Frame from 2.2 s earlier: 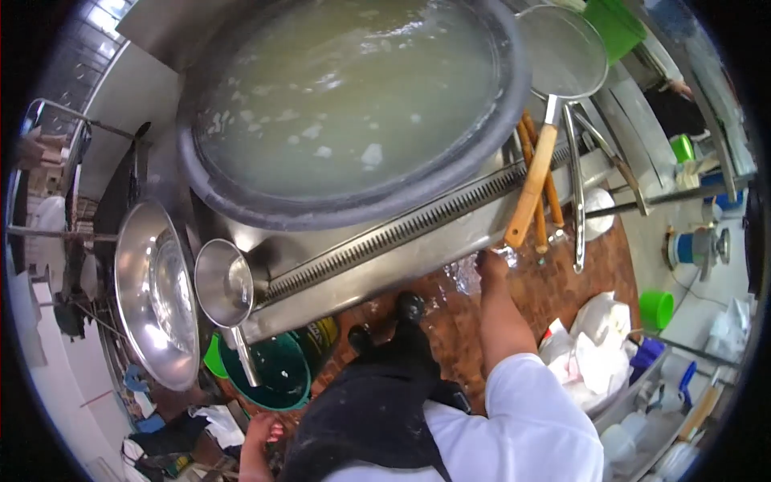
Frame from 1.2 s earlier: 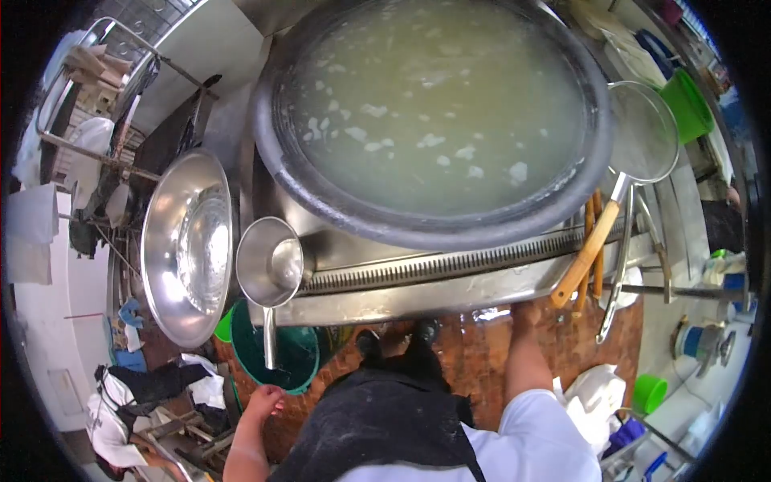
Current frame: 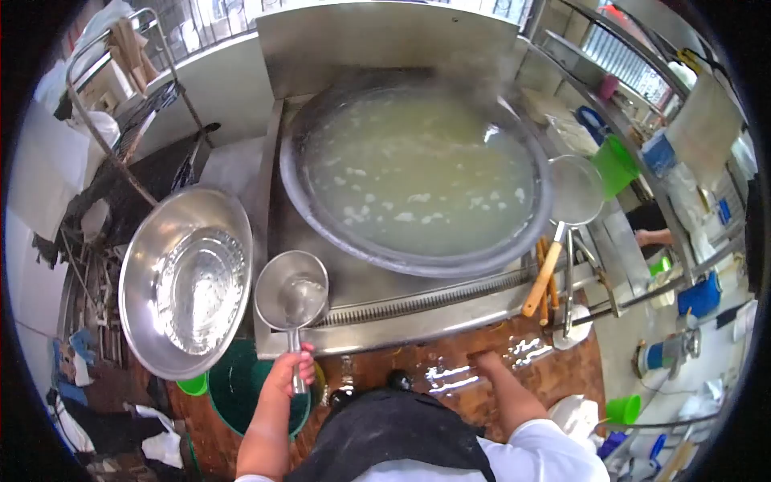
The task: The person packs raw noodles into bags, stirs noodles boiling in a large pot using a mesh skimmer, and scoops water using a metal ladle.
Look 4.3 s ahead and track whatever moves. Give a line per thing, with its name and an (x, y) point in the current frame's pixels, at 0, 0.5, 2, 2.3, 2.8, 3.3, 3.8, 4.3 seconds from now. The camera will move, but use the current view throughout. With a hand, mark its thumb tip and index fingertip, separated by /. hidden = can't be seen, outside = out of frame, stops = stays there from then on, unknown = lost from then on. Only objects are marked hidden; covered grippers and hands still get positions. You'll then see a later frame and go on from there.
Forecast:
metal ladle: (292, 295) (313, 223) (268, 431) (248, 418) (280, 382) (261, 410) (290, 318) (381, 194)
left hand: (305, 357)/(309, 350) (321, 310)/(317, 295) (294, 461)/(292, 461) (270, 433)/(272, 436) (299, 411)/(300, 414) (293, 460)/(289, 453) (308, 416)/(305, 399) (381, 256)/(372, 252)
right hand: (467, 358)/(468, 359) (470, 373)/(467, 373) (447, 415)/(455, 414) (476, 407)/(479, 410) (456, 411)/(460, 411) (433, 407)/(437, 405) (441, 381)/(443, 382) (469, 384)/(471, 383)

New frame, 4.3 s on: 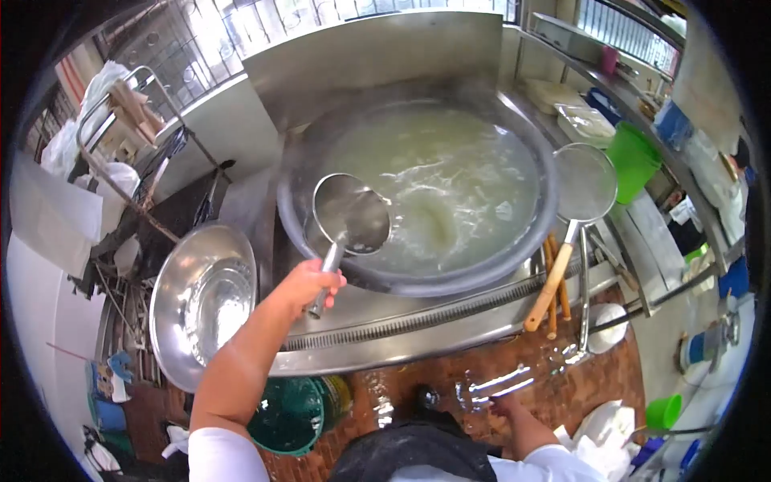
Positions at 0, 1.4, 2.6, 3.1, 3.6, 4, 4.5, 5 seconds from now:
metal ladle: (351, 219) (272, 421) (263, 416) (259, 326) (306, 208) (302, 162) (278, 227) (292, 346)
left hand: (343, 282)/(338, 278) (292, 457)/(289, 454) (269, 473)/(271, 465) (259, 410)/(265, 397) (300, 286)/(296, 275) (290, 237)/(282, 223) (297, 311)/(285, 298) (274, 391)/(279, 401)
right hand: (486, 400)/(489, 399) (317, 423)/(319, 408) (298, 443)/(306, 432) (321, 351)/(321, 351) (381, 224)/(382, 230) (371, 250)/(365, 256) (305, 308)/(300, 313) (314, 400)/(314, 393)

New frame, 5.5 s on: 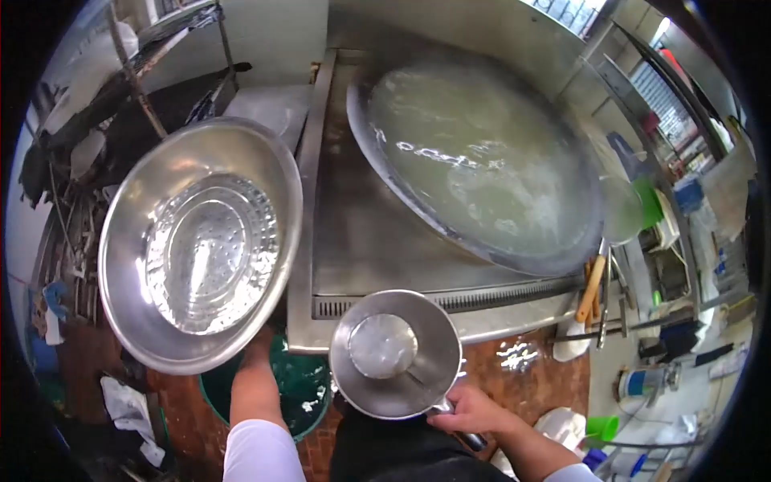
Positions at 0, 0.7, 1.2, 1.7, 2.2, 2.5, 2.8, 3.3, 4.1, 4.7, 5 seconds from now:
metal ladle: (396, 358) (328, 404) (257, 411) (280, 381) (288, 408) (305, 407) (375, 288) (458, 151) (340, 347) (250, 407) (267, 386)
left hand: (268, 316)/(254, 307) (308, 398)/(304, 388) (287, 424)/(290, 424) (299, 400)/(298, 403) (312, 458)/(308, 453) (327, 479)/(321, 466) (390, 395)/(377, 377) (456, 222)/(442, 212) (350, 438)/(341, 426) (272, 423)/(278, 428) (287, 409)/(283, 408)
right hand: (433, 425)/(423, 406) (396, 446)/(386, 427) (313, 460)/(315, 448) (394, 425)/(400, 417) (376, 427)/(379, 413) (400, 423)/(397, 409) (436, 402)/(427, 388) (475, 376)/(457, 363) (431, 404)/(416, 391) (398, 441)/(394, 425) (409, 442)/(411, 427)

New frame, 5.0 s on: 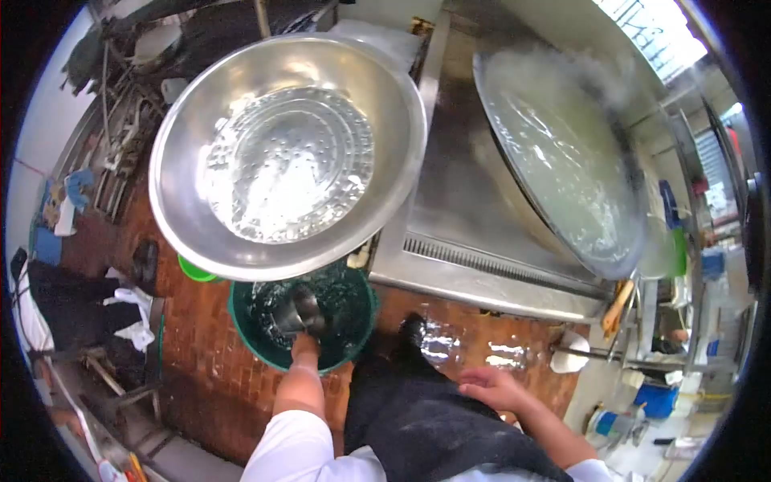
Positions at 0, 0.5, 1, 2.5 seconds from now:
metal ladle: (299, 313) (346, 342) (465, 262) (484, 207)
left hand: (314, 340)/(308, 339) (349, 404)/(342, 397) (464, 360)/(453, 339) (460, 279)/(451, 265)
right hand: (463, 391)/(462, 378) (456, 376)/(451, 360) (468, 329)/(442, 337) (495, 241)/(483, 245)

